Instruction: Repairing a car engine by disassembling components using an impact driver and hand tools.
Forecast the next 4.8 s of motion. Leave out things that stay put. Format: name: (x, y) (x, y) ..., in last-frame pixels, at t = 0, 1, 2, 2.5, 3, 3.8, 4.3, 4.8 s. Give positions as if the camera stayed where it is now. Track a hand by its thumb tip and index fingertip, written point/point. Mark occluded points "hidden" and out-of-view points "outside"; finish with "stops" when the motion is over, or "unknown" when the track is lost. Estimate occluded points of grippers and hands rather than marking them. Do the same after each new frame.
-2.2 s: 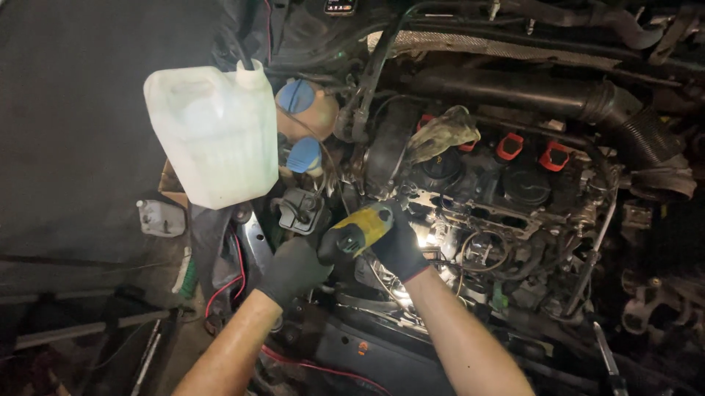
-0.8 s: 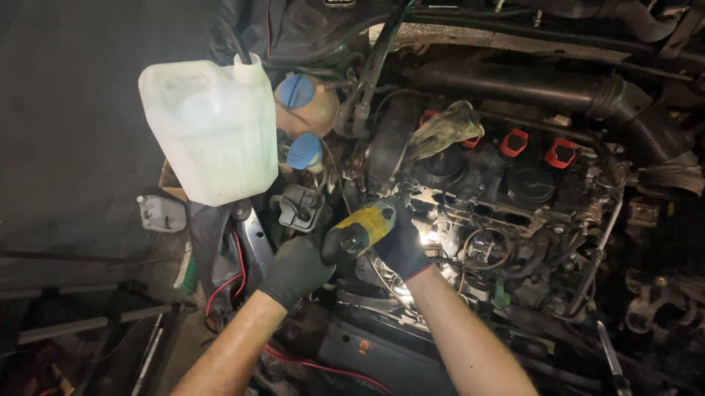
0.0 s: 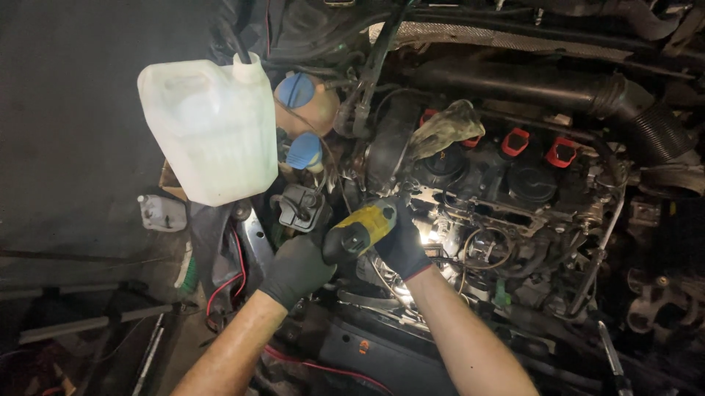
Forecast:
yellow corded power drill: (365, 229) (381, 239) (384, 250) (389, 251) (368, 238) (349, 234) (352, 233) (366, 237)
left hand: (335, 249)/(321, 255) (365, 271)/(339, 277) (354, 294)/(344, 285) (361, 291)/(356, 279) (351, 277)/(329, 266) (320, 238)/(311, 243) (317, 243)/(306, 243) (333, 247)/(320, 253)
right hand: (397, 197)/(375, 203) (409, 201)/(387, 206) (416, 209)/(383, 215) (417, 204)/(391, 209) (400, 196)/(380, 202) (388, 200)/(361, 207) (386, 194)/(363, 207) (391, 202)/(370, 203)

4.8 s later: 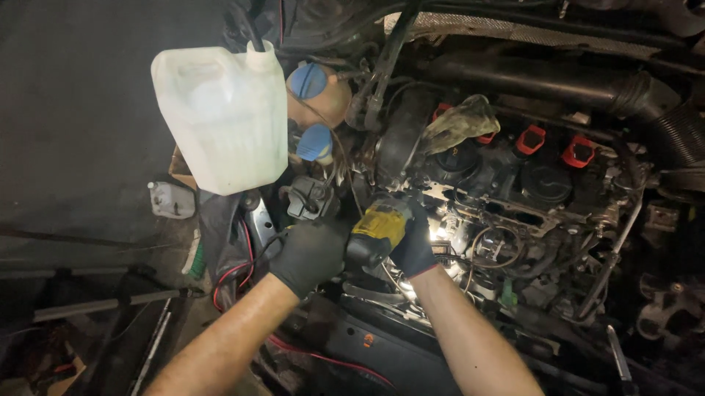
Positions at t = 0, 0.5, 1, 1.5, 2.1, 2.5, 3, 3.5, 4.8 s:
yellow corded power drill: (378, 231) (395, 242) (391, 236) (394, 237) (370, 234) (367, 228) (363, 227) (368, 222) (387, 237)
left hand: (344, 240)/(330, 246) (365, 254)/(348, 254) (362, 252)/(348, 263) (363, 262)/(352, 272) (337, 243)/(324, 253) (331, 243)/(317, 239) (325, 230)/(314, 237) (335, 216)/(320, 225) (360, 262)/(348, 259)
right hand: (405, 197)/(383, 197) (412, 202)/(394, 208) (414, 199)/(394, 201) (410, 198)/(390, 204) (403, 196)/(379, 200) (397, 190)/(379, 198) (398, 189)/(376, 198) (401, 186)/(381, 194) (404, 188)/(392, 204)

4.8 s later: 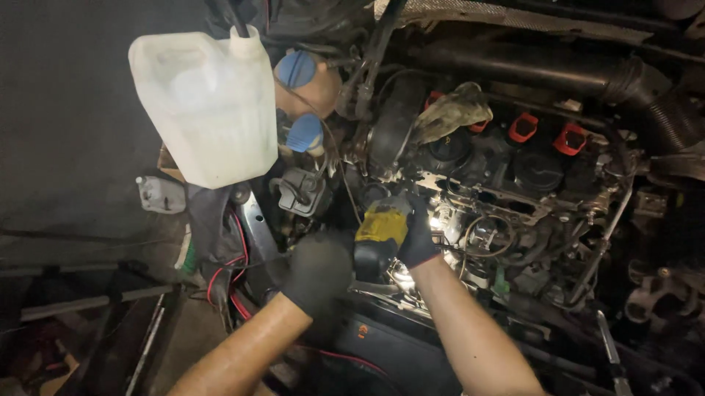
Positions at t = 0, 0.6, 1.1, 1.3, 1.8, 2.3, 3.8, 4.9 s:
yellow corded power drill: (381, 232) (375, 245) (379, 225) (384, 219) (379, 218) (363, 230) (381, 224) (380, 240)
left hand: (354, 257)/(342, 255) (340, 273)/(340, 266) (343, 248)/(331, 254) (353, 234)/(337, 247) (349, 246)/(334, 249) (337, 255)/(320, 256) (348, 241)/(333, 252) (357, 268)/(345, 275)
right hand: (397, 182)/(386, 198) (393, 182)/(381, 194) (412, 209)/(400, 214) (414, 209)/(402, 214) (398, 191)/(383, 195) (389, 189)/(375, 192) (398, 186)/(383, 196) (386, 198)/(378, 210)

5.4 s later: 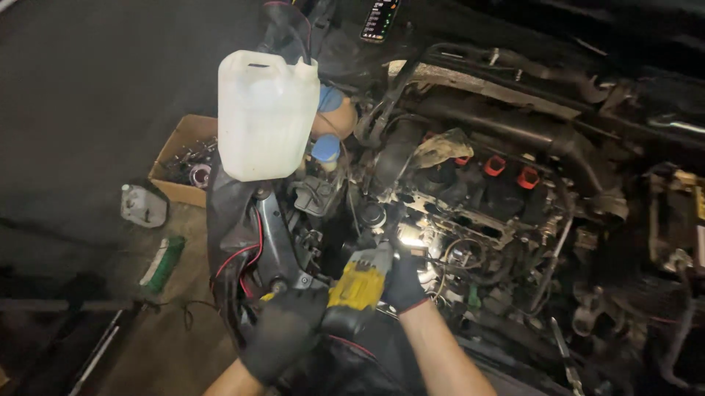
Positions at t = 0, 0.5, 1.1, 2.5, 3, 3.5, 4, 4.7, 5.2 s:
yellow corded power drill: (357, 288) outside outside outside outside outside hidden hidden hidden
left hand: (316, 323)/(324, 297) outside outside outside outside outside outside outside outside
right hand: (383, 235)/(376, 248) (282, 324)/(287, 341) outside outside outside outside outside outside outside

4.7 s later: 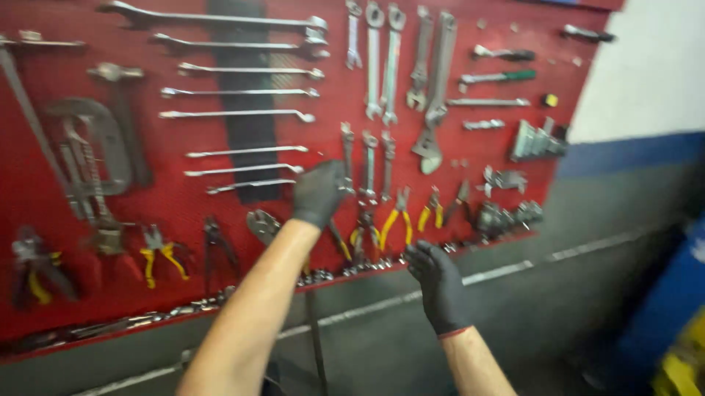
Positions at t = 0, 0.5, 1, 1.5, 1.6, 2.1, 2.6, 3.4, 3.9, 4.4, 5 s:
slim metal socket wrench: (347, 157) outside hidden hidden hidden hidden hidden hidden hidden hidden hidden
left hand: (340, 176)/(338, 179) outside outside unknown
right hand: (432, 253)/(418, 244) outside outside unknown

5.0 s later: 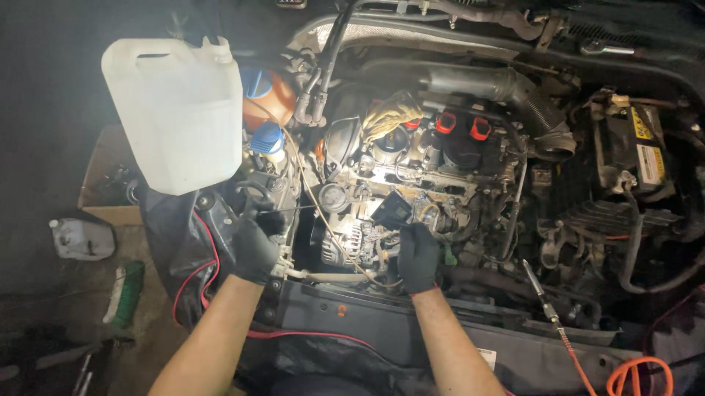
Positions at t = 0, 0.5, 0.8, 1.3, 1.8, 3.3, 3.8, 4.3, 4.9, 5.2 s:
small black LED work light: (393, 210) (396, 221) (400, 228) (395, 225) (396, 227) (396, 226) (397, 228) (396, 228) (407, 211) (408, 213)
slim metal socket wrench: (284, 210) (282, 210) (284, 210) (335, 206) hidden hidden hidden hidden (295, 224) (304, 230)
left hand: (265, 198)/(269, 205) (245, 199)/(243, 213) (257, 202)/(260, 208) (339, 210)/(334, 202) (367, 200)/(366, 196) (363, 206)/(360, 200) (369, 195)/(365, 193) (357, 185)/(357, 186) (293, 248)/(268, 204) (296, 241)/(278, 219)
right hand: (405, 229)/(403, 235) (411, 232)/(406, 244) (416, 236)/(408, 246) (411, 238)/(409, 246) (413, 239)/(409, 243) (408, 237)/(408, 242) (410, 236)/(407, 241) (409, 237)/(408, 242) (393, 232)/(394, 224) (388, 236)/(399, 237)

